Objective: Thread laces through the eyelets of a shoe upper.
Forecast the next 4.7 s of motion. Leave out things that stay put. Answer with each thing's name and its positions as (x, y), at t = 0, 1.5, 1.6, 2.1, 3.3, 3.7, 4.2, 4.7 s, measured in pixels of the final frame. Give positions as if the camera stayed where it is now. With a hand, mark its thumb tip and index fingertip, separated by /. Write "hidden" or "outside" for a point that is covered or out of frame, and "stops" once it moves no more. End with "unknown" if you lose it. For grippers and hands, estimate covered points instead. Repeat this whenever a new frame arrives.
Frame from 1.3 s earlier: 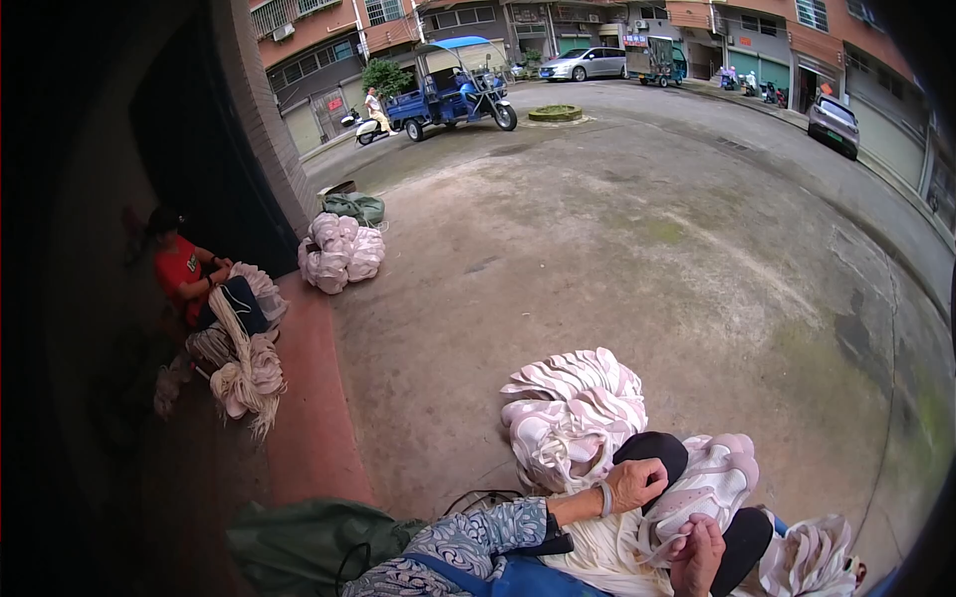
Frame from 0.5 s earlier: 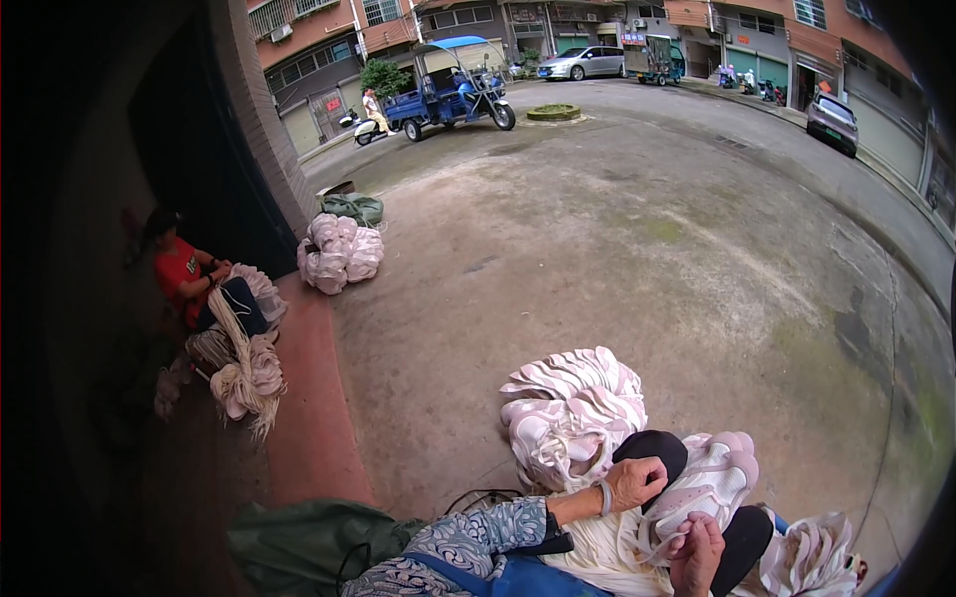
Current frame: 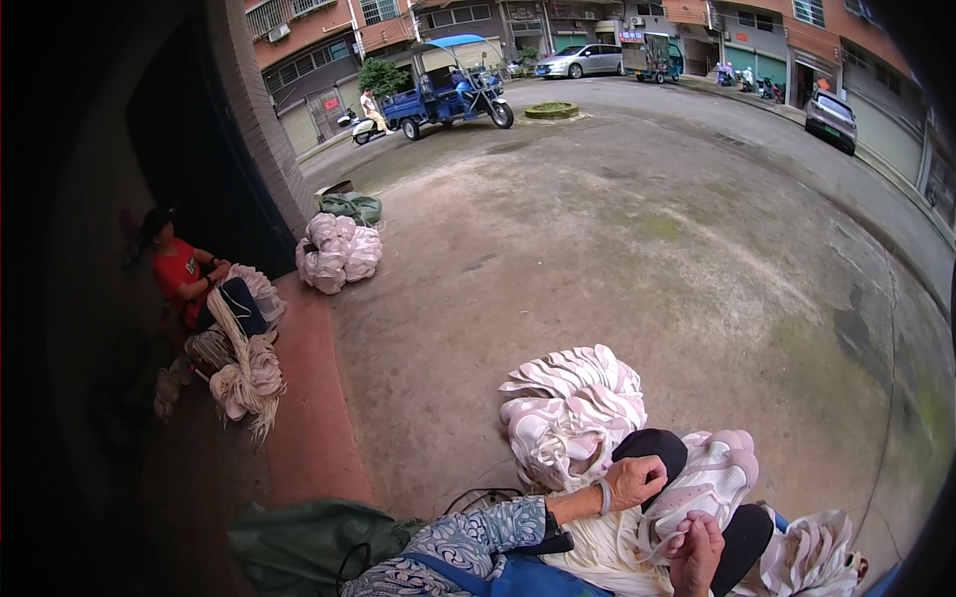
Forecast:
white shoelace: (668, 540) (668, 538) (667, 539) (668, 538) (666, 537) (680, 542) (698, 532) (693, 542)
right hand: (697, 523)/(692, 513) (695, 522)/(691, 512) (695, 522)/(691, 512) (696, 522)/(690, 512) (691, 521)/(686, 507) (728, 519)/(725, 505) (756, 520)/(750, 510) (731, 527)/(724, 519)

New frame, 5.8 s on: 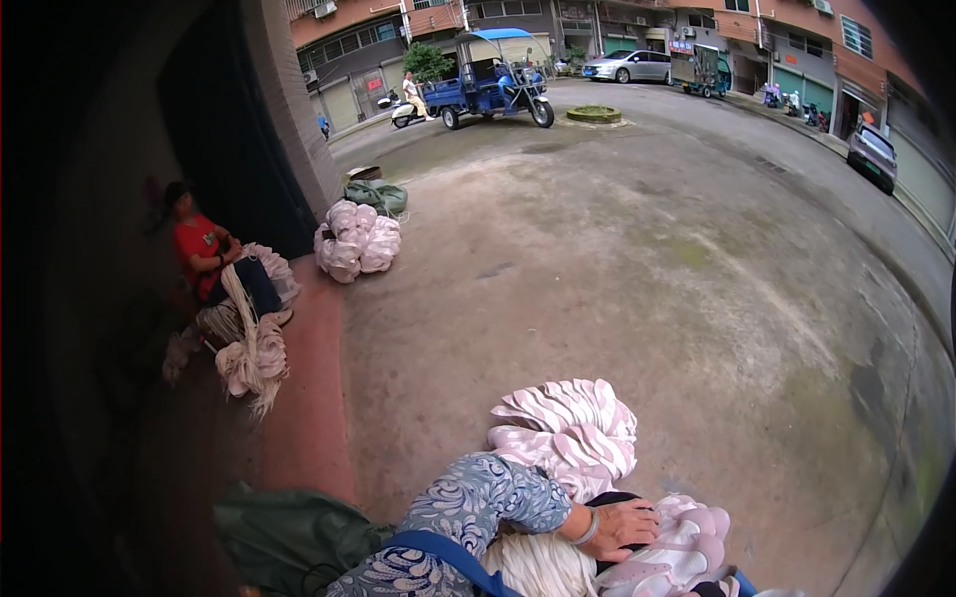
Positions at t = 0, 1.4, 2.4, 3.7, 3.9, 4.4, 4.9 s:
white shoelace: hidden hidden hidden (643, 596) (645, 595) (651, 590) (640, 570)
left hand: (623, 555)/(651, 542) (622, 550)/(643, 542) (618, 550)/(640, 543) (594, 557)/(620, 545) (603, 557)/(628, 544) (614, 552)/(634, 542) (615, 551)/(634, 542)
right hand: outside outside outside outside outside/(658, 594) (673, 593)/(661, 590) (663, 563)/(652, 558)

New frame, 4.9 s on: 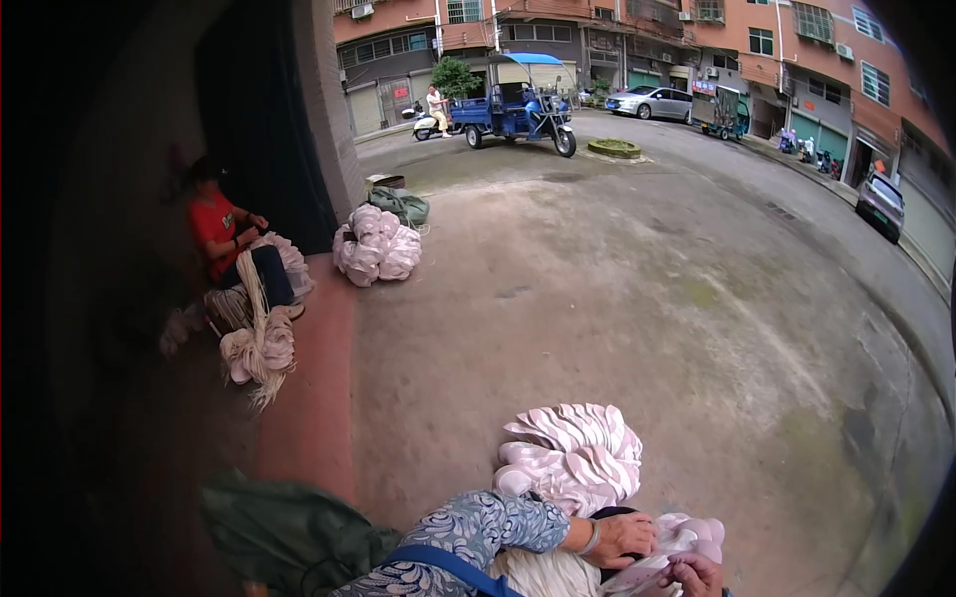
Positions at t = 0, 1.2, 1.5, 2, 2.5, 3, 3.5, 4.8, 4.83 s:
white shoelace: (657, 576) hidden hidden hidden hidden (672, 588) outside (659, 588) (658, 590)
right hand: (680, 568)/(668, 565) (684, 596)/(684, 589) outside/(682, 589) (682, 596)/(686, 589) outside/(686, 590) outside/(688, 587) outside/(683, 592) outside/(679, 585) outside/(680, 584)

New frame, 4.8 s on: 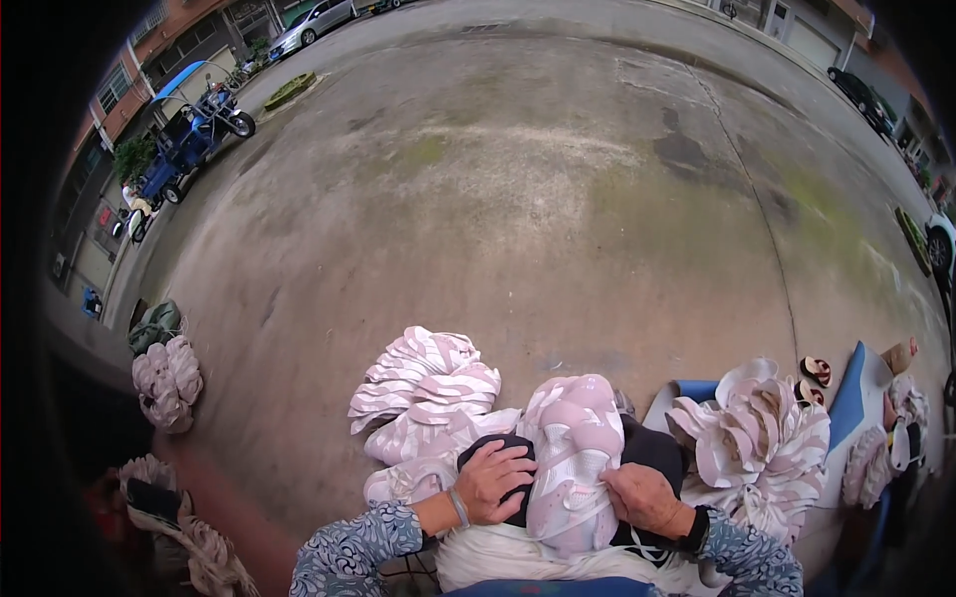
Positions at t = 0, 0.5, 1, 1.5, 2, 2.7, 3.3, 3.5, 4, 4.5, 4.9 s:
white shoelace: (587, 496) (585, 486) (614, 508) (614, 565) (618, 567) (492, 505) (368, 510) (378, 512) (354, 523) (468, 517) (544, 479)
pink and white shoe upper: (572, 487) (572, 487) (572, 487) (572, 487) (572, 487) (585, 500) (578, 503) (581, 504) (568, 518) (554, 515) (555, 509)
left hand: (519, 496)/(529, 482) (521, 493)/(531, 479) (523, 489)/(529, 474) (529, 533)/(528, 535) (590, 545)/(601, 506) (325, 477)/(329, 503) unknown
right hand: (610, 493)/(603, 476) (611, 492)/(605, 476) (649, 494)/(643, 482) outside (681, 555)/(647, 545) (629, 502)/(633, 486) (597, 542)/(603, 506) (594, 536)/(607, 501) (589, 519)/(589, 489) (621, 495)/(619, 448) (632, 487)/(635, 452)

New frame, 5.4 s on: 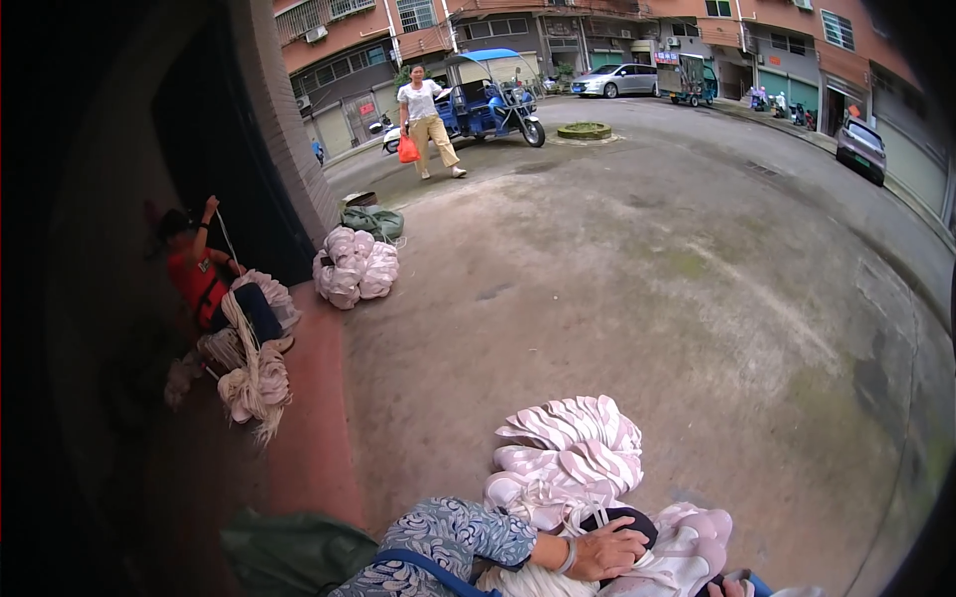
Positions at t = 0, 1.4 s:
left hand: (624, 571)/(624, 567) outside

